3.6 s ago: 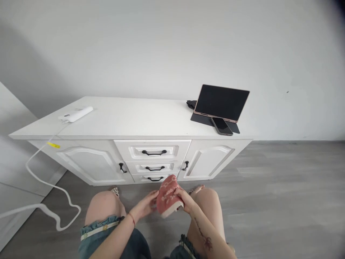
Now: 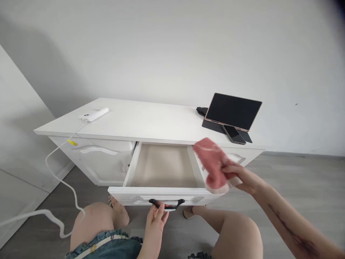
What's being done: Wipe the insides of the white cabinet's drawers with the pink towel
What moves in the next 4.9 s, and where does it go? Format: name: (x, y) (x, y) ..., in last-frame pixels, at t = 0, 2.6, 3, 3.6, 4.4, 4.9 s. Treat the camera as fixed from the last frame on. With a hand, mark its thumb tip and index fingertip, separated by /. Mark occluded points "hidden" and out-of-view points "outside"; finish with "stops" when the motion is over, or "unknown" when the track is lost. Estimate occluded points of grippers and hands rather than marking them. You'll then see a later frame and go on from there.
pink patterned towel: (213, 164) (174, 158) (175, 166) (178, 184) (197, 180) (146, 185)
white top drawer with black handle: (165, 193) (165, 195) (165, 196) (164, 197) (165, 186) (172, 178)
left hand: (162, 203)/(161, 204) (162, 206)/(163, 210) (162, 206)/(163, 210) (163, 207)/(164, 206) (164, 197)/(163, 199) (170, 189)/(171, 187)
right hand: (228, 171)/(224, 164) (173, 154)/(176, 156) unknown

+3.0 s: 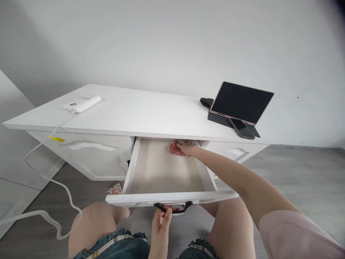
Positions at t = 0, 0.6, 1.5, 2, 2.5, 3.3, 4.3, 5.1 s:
pink patterned towel: (179, 161) (183, 181) (208, 180) (151, 186) (180, 187) (192, 197) (172, 187) (213, 191)
white top drawer with black handle: (171, 196) (172, 200) (173, 187) (180, 178) (170, 176) (176, 185) (175, 174) (174, 175)
left hand: (169, 208)/(169, 210) (171, 209)/(170, 207) (171, 198)/(169, 200) (178, 189)/(179, 187) (169, 197)/(169, 194) (171, 200)/(169, 197) (161, 206)/(159, 201) (168, 186)/(167, 188)

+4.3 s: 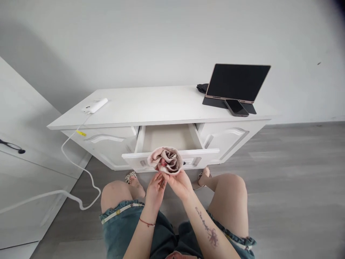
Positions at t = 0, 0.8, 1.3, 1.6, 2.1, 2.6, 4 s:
pink patterned towel: (167, 160) (208, 167) (192, 175) (193, 176) (185, 178) (187, 176) (186, 174)
white top drawer with black handle: (170, 153) (169, 154) (168, 145) (167, 138) (167, 134) stops
white middle drawer with black handle: hidden hidden (171, 149) (171, 149) (171, 149) (171, 149) (168, 157)
left hand: (161, 177)/(159, 173) (166, 162)/(165, 164) (166, 149)/(164, 151) (166, 140)/(165, 142) (165, 136)/(166, 136) (165, 136)/(166, 137) (168, 162)/(167, 161)
right hand: (170, 163)/(166, 156) (208, 168)/(208, 162) (198, 171)/(195, 169) (194, 170)/(191, 170) (186, 177)/(185, 173) (188, 175)/(188, 171) (187, 175)/(186, 170)

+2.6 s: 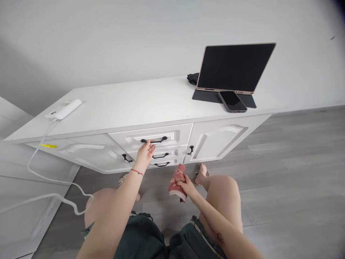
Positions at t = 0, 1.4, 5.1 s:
pink patterned towel: (178, 183) (175, 183) (172, 154)
white middle drawer with black handle: (159, 154) (158, 161) (165, 189)
left hand: (149, 141)/(150, 142) (158, 167)/(156, 166) (166, 160)/(172, 160)
right hand: (178, 182)/(179, 177) (176, 184)/(176, 178) (165, 199)/(160, 198)

